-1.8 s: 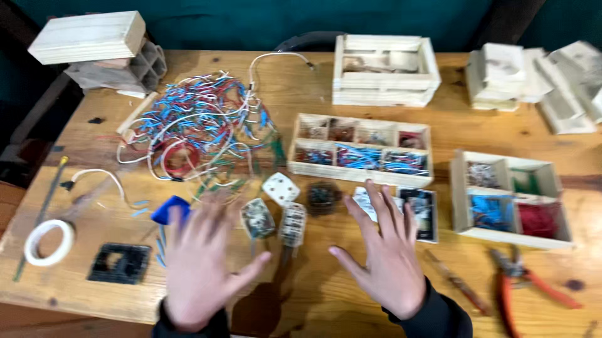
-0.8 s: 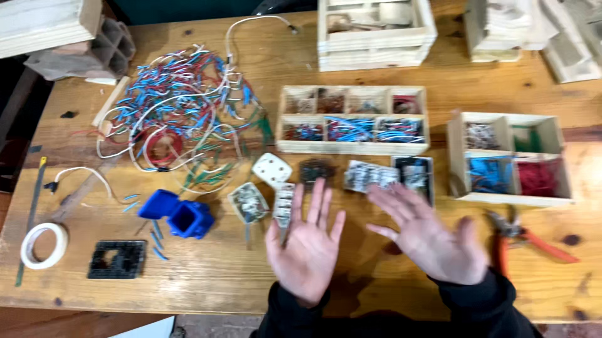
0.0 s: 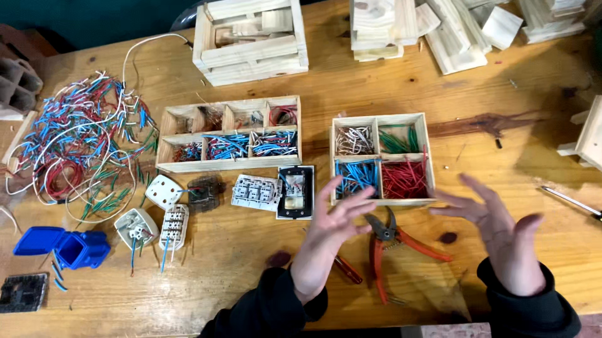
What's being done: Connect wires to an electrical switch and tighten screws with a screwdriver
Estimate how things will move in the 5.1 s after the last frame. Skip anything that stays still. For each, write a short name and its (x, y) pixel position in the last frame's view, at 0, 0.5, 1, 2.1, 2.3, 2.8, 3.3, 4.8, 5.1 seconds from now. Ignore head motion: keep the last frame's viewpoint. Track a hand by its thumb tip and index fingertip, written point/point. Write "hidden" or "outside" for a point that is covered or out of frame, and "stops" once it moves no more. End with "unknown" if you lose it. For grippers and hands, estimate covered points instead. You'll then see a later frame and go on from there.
white rectangular switch module: (256, 192) (256, 192) (255, 191) (258, 235) (255, 234) (248, 236) (248, 234) (254, 235) (253, 235)
red-handled screwdriver: (340, 265) (340, 265) (340, 265) (340, 265) (340, 265) (340, 265) (340, 265) (303, 262) (291, 258)
short blue wire: hidden hidden hidden hidden hidden (274, 233) (268, 228) (251, 232) (251, 228)
left hand: (355, 222)/(343, 177) (268, 246)/(271, 211) (230, 271)/(233, 242) (250, 251)/(237, 219) (253, 252)/(232, 219) (244, 252)/(233, 225) (247, 250)/(234, 221) (254, 236)/(255, 226) (254, 234)/(256, 225)
right hand: (538, 219)/(459, 179) (358, 226)/(370, 211) (255, 199)/(270, 187) (368, 182)/(381, 188) (378, 184)/(389, 189) (266, 245)/(270, 241) (265, 233)/(262, 231) (302, 270)/(303, 256) (292, 267)/(295, 253)

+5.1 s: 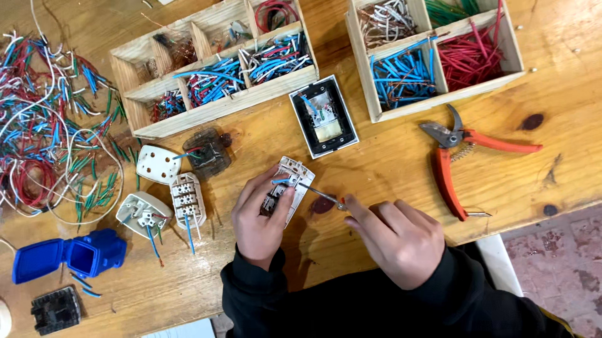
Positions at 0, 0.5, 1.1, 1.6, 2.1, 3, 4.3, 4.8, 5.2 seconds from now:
red-handled screwdriver: (342, 205) (336, 205) (339, 195) (332, 196) (338, 195) (327, 189) (327, 189) (329, 188) (340, 200)
right hand: (350, 215)/(350, 198) (344, 208)/(347, 213) (346, 190)/(350, 200) (338, 201)/(325, 194) (342, 200)/(330, 197) (341, 192)/(317, 182) (331, 199)/(314, 187) (319, 193)/(311, 186) (329, 211)/(318, 180)

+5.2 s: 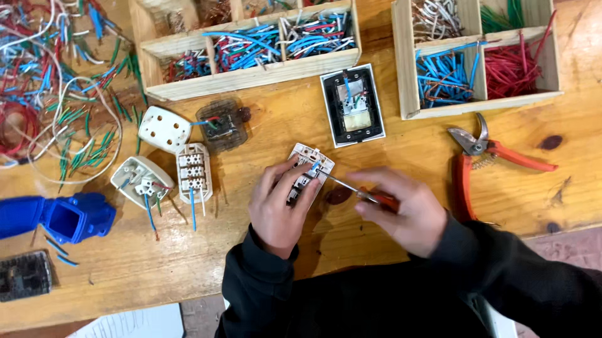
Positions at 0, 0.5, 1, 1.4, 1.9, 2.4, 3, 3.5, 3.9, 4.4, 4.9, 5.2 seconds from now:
red-handled screwdriver: (362, 193) (344, 180) (352, 180) (361, 187) (345, 183) (351, 181) (356, 181) (351, 180) (352, 186) (342, 180) (362, 182) (387, 174)
short blue wire: (315, 167) (307, 160) (306, 158) (314, 162) (312, 166) (310, 159) (306, 158) (302, 157) (308, 165) (309, 165) (305, 157) (314, 166)
left hand: (317, 177)/(311, 167) (314, 176)/(305, 165) (316, 174)/(305, 164) (321, 175)/(308, 156) (319, 181)/(297, 153) (317, 177)/(295, 152) (317, 178)/(293, 150) (315, 178)/(291, 150) (315, 180)/(307, 160) (316, 179)/(312, 166) (314, 176)/(304, 161) (322, 187)/(304, 162)
right hand: (354, 203)/(346, 170) (348, 182)/(335, 176) (348, 180)/(340, 173) (366, 187)/(362, 158) (346, 190)/(342, 183) (352, 190)/(337, 179) (347, 198)/(339, 172) (347, 180)/(337, 172) (352, 196)/(334, 178) (358, 184)/(345, 180) (357, 189)/(343, 173) (386, 179)/(384, 172)

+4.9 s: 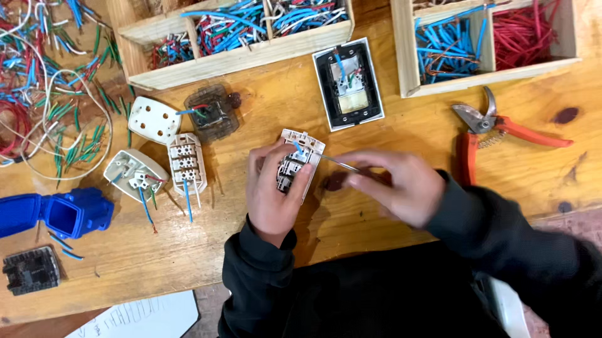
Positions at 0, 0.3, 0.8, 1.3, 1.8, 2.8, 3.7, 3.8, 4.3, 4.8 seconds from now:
white rectangular switch module: (298, 163) (304, 169) (308, 170) (308, 169) (306, 168) (306, 171) (298, 169) stops
red-handled screwdriver: (358, 171) (385, 161) (400, 165) (400, 165) (400, 165) (360, 189) (337, 179) stops
short blue wire: (297, 146) (306, 156) (323, 175) (327, 180) (314, 165) (295, 162) (285, 156) (285, 154) (281, 151) (282, 149)
left hand: (308, 166)/(297, 151) (316, 177)/(296, 152) (322, 184)/(294, 150) (321, 181)/(300, 156) (318, 178)/(306, 154) (314, 174)/(308, 156) (306, 170)/(300, 159) (305, 169)/(300, 154) (304, 168)/(298, 159) (304, 167)/(300, 151)
right hand: (352, 179)/(338, 162) (384, 167)/(381, 160) (324, 173)/(318, 168) (326, 172)/(321, 172) (317, 164)/(313, 165) (362, 202)/(360, 178) (351, 199)/(327, 174) (347, 197)/(325, 175) (344, 175)/(330, 166) (344, 185)/(325, 170)

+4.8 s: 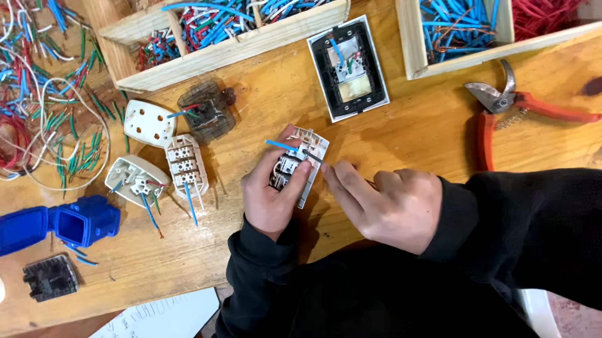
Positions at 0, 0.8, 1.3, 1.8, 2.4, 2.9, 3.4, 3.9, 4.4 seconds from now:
red-handled screwdriver: (343, 174) (346, 167) (345, 165) (354, 161) (346, 164) (339, 167) (338, 170) (337, 161) (339, 167)
short blue wire: (281, 146) (282, 146) (283, 146) (283, 147) (277, 148) stops
left hand: (307, 164)/(301, 146) (308, 161)/(298, 143) (308, 162)/(297, 141) (310, 158)/(299, 150) (308, 160)/(294, 155) (301, 158)/(288, 157) (299, 158)/(287, 147) (300, 159)/(293, 140) (301, 159)/(293, 141)
right hand: (350, 182)/(328, 167) (341, 173)/(330, 156) (342, 172)/(329, 159) (343, 166)/(334, 153) (346, 169)/(328, 160) (324, 173)/(312, 159) (337, 180)/(322, 146) (338, 165)/(321, 150) (333, 166)/(306, 150)

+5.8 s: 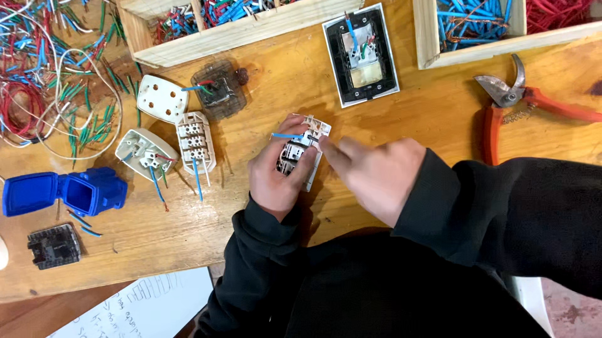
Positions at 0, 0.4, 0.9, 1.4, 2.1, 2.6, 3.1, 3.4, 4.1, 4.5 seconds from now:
white rectangular switch module: (304, 151) (309, 152) (316, 151) (316, 150) (307, 124) stops
red-handled screwdriver: (343, 154) (380, 149) (415, 133) (417, 131) (428, 131) stops
short blue wire: (287, 136) (298, 136) (312, 139) (313, 136) (311, 107) stops
short blue wire: hidden hidden hidden hidden hidden hidden hidden hidden outside (412, 157)
left hand: (314, 146)/(308, 135) (326, 149)/(314, 126) (314, 141)/(319, 130) (317, 141)/(320, 131) (313, 146)/(274, 116) (321, 160)/(311, 152) (315, 158)/(306, 152) (316, 159)/(308, 149) (342, 173)/(333, 160) (401, 183)/(387, 154)
right hand: (347, 167)/(331, 150) (368, 151)/(368, 145) (415, 132)/(418, 129) (413, 130)/(419, 125) (570, 34)/(570, 9) outside/(480, 1) outside outside/(459, 3) outside (429, 155)/(409, 150)

